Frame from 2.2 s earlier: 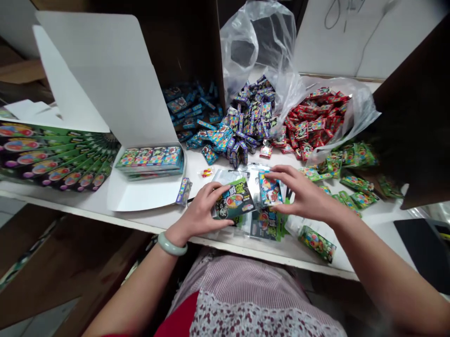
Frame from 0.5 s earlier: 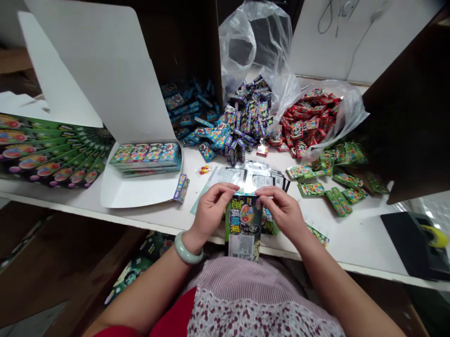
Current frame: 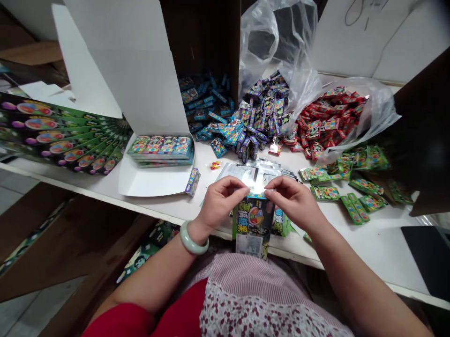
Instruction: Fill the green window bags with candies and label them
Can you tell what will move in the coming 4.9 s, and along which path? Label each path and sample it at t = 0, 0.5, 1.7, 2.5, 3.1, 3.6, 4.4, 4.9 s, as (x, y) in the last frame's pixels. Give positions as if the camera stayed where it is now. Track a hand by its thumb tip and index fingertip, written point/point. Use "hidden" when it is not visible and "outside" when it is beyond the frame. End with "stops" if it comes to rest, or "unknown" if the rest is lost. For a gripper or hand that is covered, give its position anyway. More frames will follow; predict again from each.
green and black window bag: (253, 226) (251, 227) (260, 221) (258, 225) (258, 223) (143, 119) hidden hidden
white sticker sheet: (309, 219) (309, 219) (309, 219) (309, 219) (309, 219) (309, 219) (309, 219) (323, 210)
left hand: (249, 190)/(246, 191) (246, 204)/(247, 201) (249, 194)/(251, 191) (256, 197)/(257, 194) (258, 199)/(255, 189) (137, 134)/(124, 118) (291, 202)/(294, 195) (305, 199)/(305, 195)
right hand: (265, 193)/(267, 193) (267, 205)/(267, 207) (313, 202)/(314, 205) (265, 189)/(271, 193) (258, 193)/(264, 193) (282, 186)/(278, 185) (329, 216)/(330, 211) (342, 211)/(345, 203)

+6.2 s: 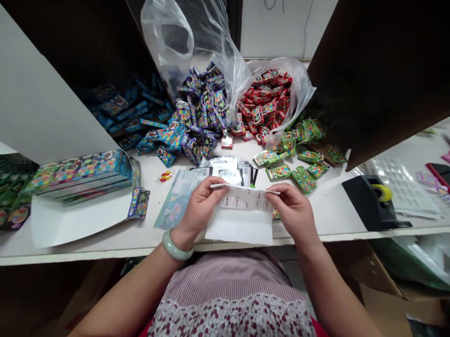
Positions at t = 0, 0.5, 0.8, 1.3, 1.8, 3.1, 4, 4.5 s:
white sticker sheet: (240, 213) (244, 220) (245, 224) (244, 219) (236, 225) (231, 226) (229, 232) (243, 209)
left hand: (225, 189)/(226, 187) (229, 191)/(226, 191) (229, 194)/(229, 194) (234, 201)/(234, 198) (231, 200)/(231, 199) (228, 198)/(229, 202) (229, 205)/(225, 204) (227, 192)/(223, 184)
right hand: (269, 194)/(268, 194) (270, 198)/(272, 203) (270, 197)/(274, 206) (257, 202)/(263, 205) (254, 204)/(260, 208) (243, 205)/(247, 212) (246, 204)/(246, 202) (281, 217)/(275, 206)

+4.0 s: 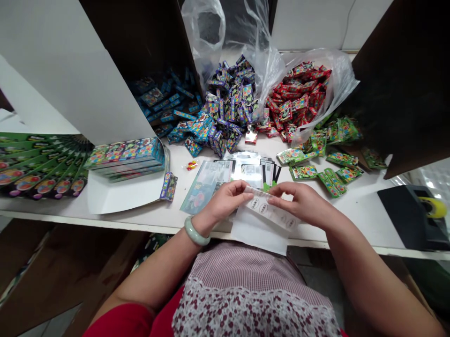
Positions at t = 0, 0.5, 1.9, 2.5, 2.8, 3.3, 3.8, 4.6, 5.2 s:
green and black window bag: hidden hidden (247, 199) (248, 197) (247, 192) (235, 186) (229, 192) (235, 228) (226, 235)
white sticker sheet: (262, 220) (284, 200) (294, 226) stops
left hand: (254, 196)/(250, 195) (251, 185)/(247, 177) (239, 210)/(240, 189) (241, 214)/(238, 183) (237, 176)/(242, 174) (225, 183)/(236, 170) (216, 171)/(222, 163) (220, 185)/(220, 188) (222, 188)/(219, 188)
right hand: (271, 198)/(270, 196) (304, 217)/(297, 204) (246, 183)/(245, 169) (245, 170)/(247, 167) (253, 162)/(255, 162) (246, 169)/(239, 167) (234, 199)/(241, 196) (250, 188)/(250, 186) (239, 188)/(243, 190)

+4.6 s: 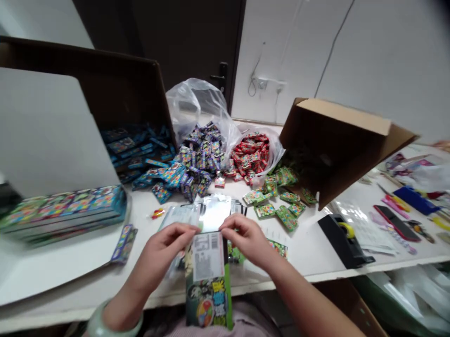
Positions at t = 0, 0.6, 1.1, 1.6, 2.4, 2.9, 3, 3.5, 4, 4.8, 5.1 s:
green and black window bag: (209, 279) (201, 289) (208, 283) (215, 265) (218, 270) (211, 278) (210, 279) (214, 274) (187, 229) (213, 248) (213, 248)
green candy packet: (285, 219) (285, 219) (285, 219) (285, 219) (285, 219) hidden hidden hidden (288, 216) (233, 231) (214, 237)
left hand: (194, 234)/(194, 237) (197, 236)/(194, 237) (200, 244)/(202, 241) (202, 232)/(200, 230) (210, 235)/(208, 232) (208, 237)/(209, 239) (208, 236)/(208, 239) (213, 237)/(209, 233) (168, 209)/(167, 204) (223, 235)/(222, 222) (213, 232)/(212, 229)
right hand: (222, 233)/(222, 231) (213, 234)/(216, 236) (219, 241)/(216, 241) (293, 233)/(289, 232) (294, 235)/(294, 238) (213, 230)/(218, 235) (212, 230)/(218, 235) (209, 233)/(211, 232) (290, 212)/(289, 210) (235, 242)/(235, 241) (224, 260)/(221, 223)

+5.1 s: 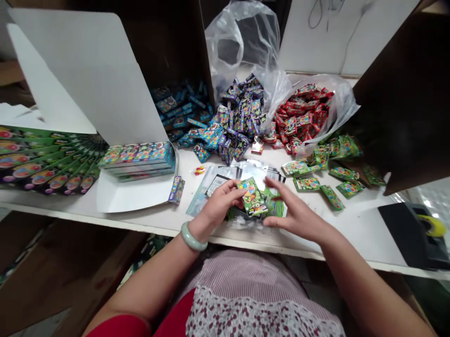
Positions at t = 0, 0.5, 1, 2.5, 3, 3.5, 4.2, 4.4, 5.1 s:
green and black window bag: (236, 208) (251, 200) (244, 195) (241, 194) (231, 190) (232, 193) (239, 191) (237, 193) (223, 191)
green candy packet: (252, 197) (294, 189) (274, 202) hidden hidden hidden hidden hidden hidden
red candy packet: hidden hidden hidden hidden hidden hidden hidden (291, 136) (268, 180)
left hand: (251, 191)/(249, 188) (238, 214)/(252, 184) (238, 212)/(246, 177) (237, 211)/(239, 175) (224, 201)/(227, 175) (225, 203)/(229, 177) (231, 203)/(237, 178) (230, 203)/(237, 179) (224, 207)/(223, 178)
right hand: (261, 218)/(259, 184) (290, 201)/(287, 174) (277, 216)/(265, 192) (261, 202)/(261, 181) (289, 109)/(292, 106) (280, 120)/(282, 119) (289, 140)/(288, 134) (292, 132)/(292, 132) (274, 187)/(269, 184)

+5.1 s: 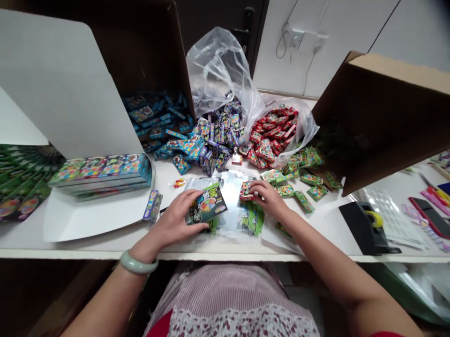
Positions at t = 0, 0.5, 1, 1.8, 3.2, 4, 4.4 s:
green and black window bag: (206, 205) (212, 211) (218, 213) (211, 208) (212, 208) (222, 212) (207, 212)
red candy packet: (250, 191) (247, 195) (248, 209) hidden hidden hidden hidden
purple candy packet: hidden hidden hidden hidden (239, 191) (239, 205) hidden
left hand: (207, 221)/(206, 192) (211, 229)/(211, 196) (214, 235)/(218, 198) (211, 228)/(210, 193) (212, 226)/(212, 194) (220, 233)/(220, 197) (212, 237)/(207, 195)
right hand: (255, 197)/(250, 195) (245, 207)/(244, 186) (256, 224)/(239, 201) (237, 176)/(235, 172) (244, 203)/(233, 181) (239, 226)/(230, 188) (233, 178)/(230, 173)

